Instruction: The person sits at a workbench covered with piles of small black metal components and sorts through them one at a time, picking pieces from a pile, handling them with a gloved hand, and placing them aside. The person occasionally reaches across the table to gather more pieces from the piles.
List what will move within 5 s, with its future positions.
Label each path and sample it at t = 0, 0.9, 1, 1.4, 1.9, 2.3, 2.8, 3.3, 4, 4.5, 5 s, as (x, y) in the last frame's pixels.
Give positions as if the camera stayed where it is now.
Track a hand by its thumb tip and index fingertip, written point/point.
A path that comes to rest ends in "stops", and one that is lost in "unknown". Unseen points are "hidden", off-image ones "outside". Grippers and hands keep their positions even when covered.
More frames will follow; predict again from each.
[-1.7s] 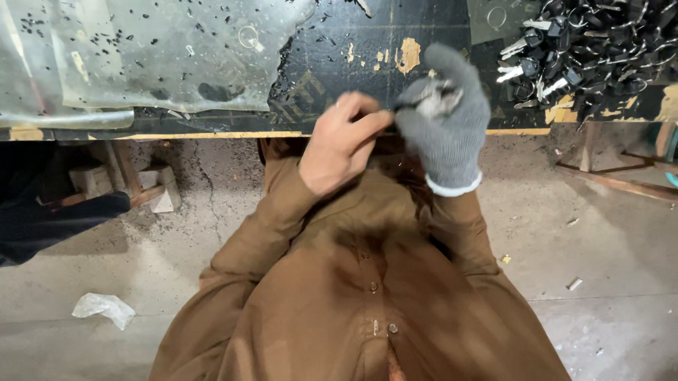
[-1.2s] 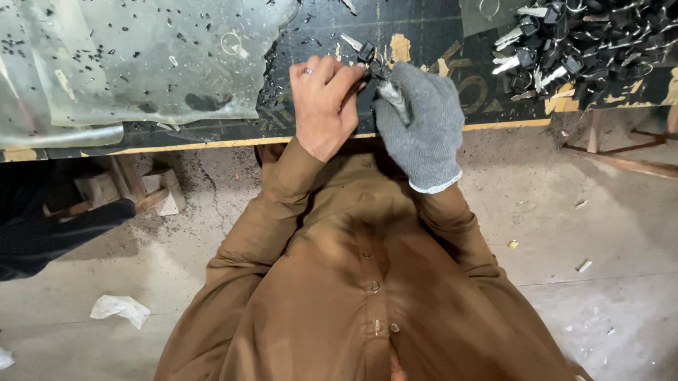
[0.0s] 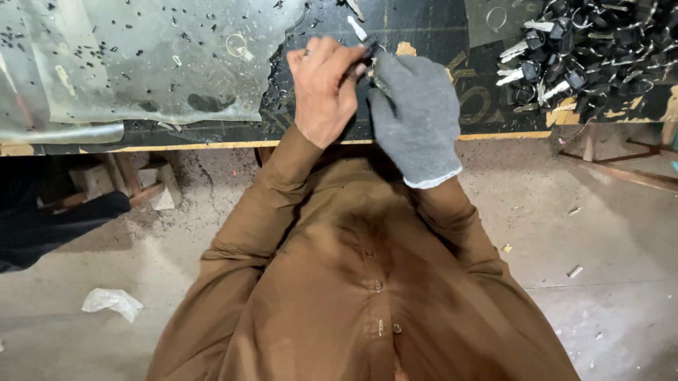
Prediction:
trimming knife with wrapped handle: (379, 87) (366, 103) (365, 105) (359, 112) (400, 121) (428, 127) (463, 135) (451, 133) (402, 104) (395, 103) (389, 102)
black-headed keys on a ring: (369, 51) (369, 55) (369, 55) (349, 71) (349, 74) (346, 67) hidden hidden hidden hidden hidden
black-headed keys on a ring: hidden hidden hidden hidden hidden hidden hidden hidden (386, 72) (385, 61) (383, 56)
left hand: (359, 70)/(364, 57) (352, 104)/(346, 65) (353, 104)/(344, 66) (332, 98)/(326, 72) (332, 105)/(317, 74) (331, 110)/(323, 80) (445, 39)/outside (455, 14)/(464, 2) (362, 89)/(371, 65) (349, 97)/(364, 88) (357, 91)/(362, 80)
right hand: (377, 91)/(380, 67) (363, 95)/(366, 67) (364, 95)/(367, 69) (358, 124)/(360, 101) (354, 117)/(353, 96) (346, 109)/(342, 81) (432, 140)/(474, 100) (419, 141)/(457, 106) (397, 114)/(410, 87) (372, 103)/(373, 84) (374, 98)/(374, 82)

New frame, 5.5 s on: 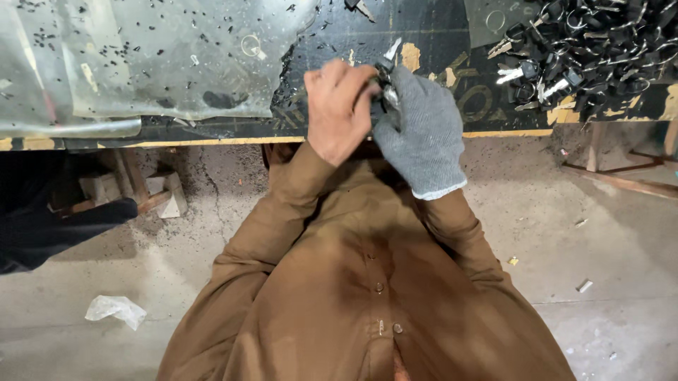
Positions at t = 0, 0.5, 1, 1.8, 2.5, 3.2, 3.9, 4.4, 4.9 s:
trimming knife with wrapped handle: (390, 97) (438, 124) (404, 94) (390, 90) (390, 93) (480, 109) (479, 117) (411, 136) (409, 139)
black-headed keys on a ring: (383, 70) (385, 130) (376, 66) (375, 61) (372, 48) (403, 177) hidden hidden hidden
black-headed keys on a ring: hidden hidden hidden hidden hidden hidden hidden (387, 142) (320, 98)
left hand: (366, 90)/(374, 76) (392, 146)/(384, 118) (369, 83)/(371, 64) (359, 84)/(359, 62) (350, 74)/(334, 23) (370, 154)/(393, 110) (426, 42)/(449, 11) (369, 150)/(393, 130) (320, 114)/(329, 92)
right hand: (389, 116)/(394, 76) (399, 130)/(431, 79) (393, 104)/(410, 67) (381, 95)/(386, 67) (380, 101)/(391, 68) (485, 108)/(495, 63) (453, 133)/(486, 85) (378, 150)/(392, 119) (374, 147)/(394, 104)

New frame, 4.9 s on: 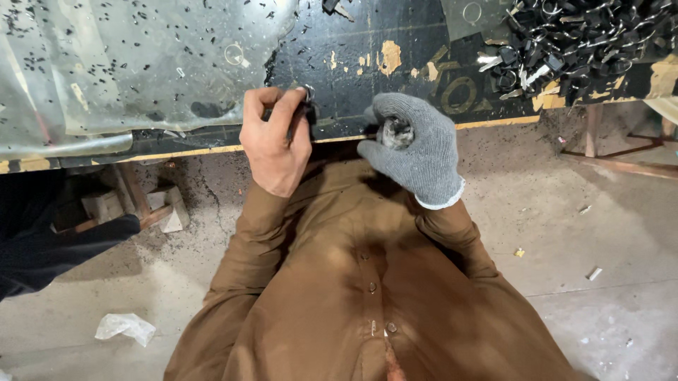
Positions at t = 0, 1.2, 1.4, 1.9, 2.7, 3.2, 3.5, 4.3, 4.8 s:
trimming knife with wrapped handle: (396, 133) (376, 94) (380, 96) (392, 101) (411, 109) (376, 93) (373, 90) (365, 84) (366, 87)
black-headed keys on a ring: (305, 99) (371, 68) (369, 66) (363, 62) (372, 139) (357, 61) (355, 62) (353, 57) (358, 55)
left hand: (306, 116)/(313, 93) (346, 92)/(353, 80) (345, 94)/(357, 81) (348, 90)/(351, 77) (373, 148)/(367, 137) (347, 85)/(351, 59) (336, 96)/(349, 81) (345, 84)/(345, 74) (342, 85)/(348, 74)
right hand: (363, 144)/(378, 100) (371, 100)/(378, 72) (363, 99)/(365, 78) (362, 93)/(364, 73) (381, 122)/(401, 67) (376, 100)/(386, 66) (360, 95)/(361, 77) (361, 89)/(364, 67) (355, 93)/(358, 78)

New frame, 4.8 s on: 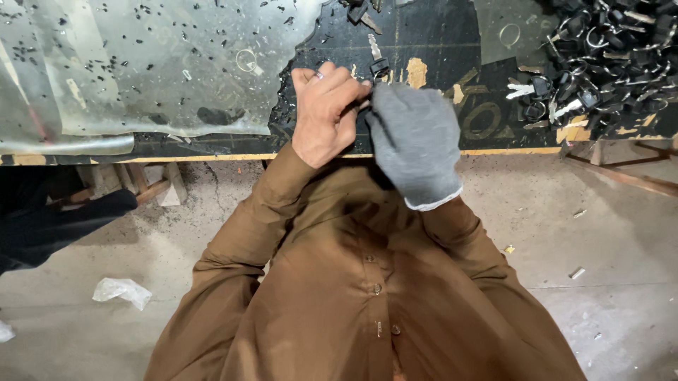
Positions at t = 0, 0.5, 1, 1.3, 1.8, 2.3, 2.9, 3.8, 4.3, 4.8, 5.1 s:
trimming knife with wrapped handle: (387, 113) (388, 117) (375, 122) (368, 124) (414, 139) (459, 153) (475, 166) (406, 115) (412, 111) (406, 122) (402, 128)
black-headed keys on a ring: (380, 72) (371, 64) (374, 64) (364, 82) (349, 76) (375, 128) hidden hidden hidden hidden hidden
black-headed keys on a ring: hidden hidden hidden hidden hidden hidden hidden (398, 86) (395, 82) (404, 67) (395, 71)
left hand: (359, 101)/(367, 93) (353, 85)/(351, 52) (356, 112)/(353, 76) (331, 105)/(341, 83) (340, 125)/(331, 95) (361, 131)/(377, 94) (500, 72)/(520, 64) (372, 109)/(384, 96) (373, 101)/(373, 77) (376, 101)/(381, 92) (366, 94)/(350, 47)
right hand: (374, 116)/(379, 101) (386, 127)/(392, 98) (368, 112)/(370, 85) (371, 132)/(375, 112) (351, 121)/(349, 93) (455, 158)/(466, 105) (459, 172)/(485, 135) (402, 122)/(409, 88) (401, 111)/(408, 85) (386, 101)/(393, 87) (395, 133)/(404, 103)

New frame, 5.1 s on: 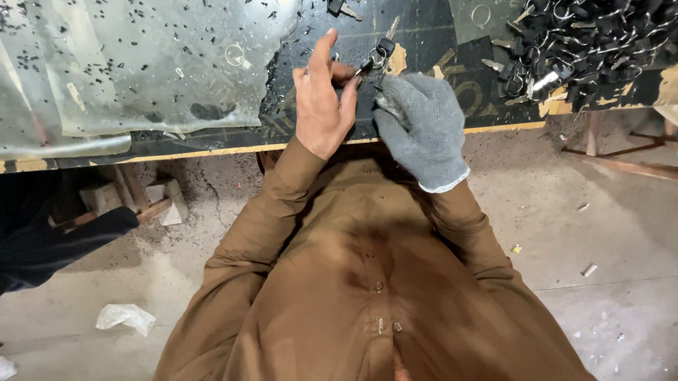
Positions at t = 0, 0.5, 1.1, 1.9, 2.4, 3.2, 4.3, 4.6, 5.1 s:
trimming knife with wrapped handle: (388, 106) (375, 108) (387, 127) (390, 93) (417, 102) (455, 114) (405, 100) (388, 95) (380, 96)
black-headed keys on a ring: (377, 56) (359, 67) (360, 131) (365, 65) (363, 57) hidden hidden hidden hidden
left hand: (353, 82)/(333, 34) (331, 90)/(337, 68) (362, 133)/(352, 100) (353, 84)/(353, 68) (342, 95)/(347, 86) unknown
right hand: (382, 112)/(387, 79) (369, 117)/(374, 99) (367, 133)/(380, 80) (387, 100)/(398, 64) (365, 93)/(363, 66) (426, 122)/(472, 72) (374, 107)/(375, 82) (378, 96)/(383, 72) (368, 91)/(371, 76)

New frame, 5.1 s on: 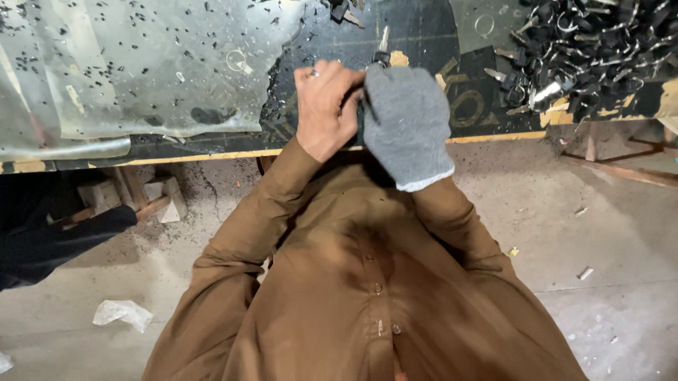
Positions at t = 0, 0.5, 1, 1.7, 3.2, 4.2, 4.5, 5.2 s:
trimming knife with wrapped handle: (383, 106) (375, 106) (367, 107) hidden (407, 130) (402, 93) (430, 93) (424, 93)
black-headed keys on a ring: (380, 61) (376, 67) (368, 63) (361, 55) (377, 155) (379, 84) hidden hidden
left hand: (357, 92)/(362, 80) (353, 97)/(350, 60) (335, 97)/(346, 70) (346, 107)/(340, 64) (373, 162)/(373, 150) (358, 88)/(366, 79) (281, 50)/(284, 32) (363, 115)/(368, 102)
right hand: (370, 99)/(374, 84) (372, 109)/(371, 82) (367, 115)/(369, 92) (357, 94)/(353, 70) (385, 143)/(399, 95) (399, 91)/(403, 64) (443, 87)/(456, 51) (434, 85)/(445, 56)

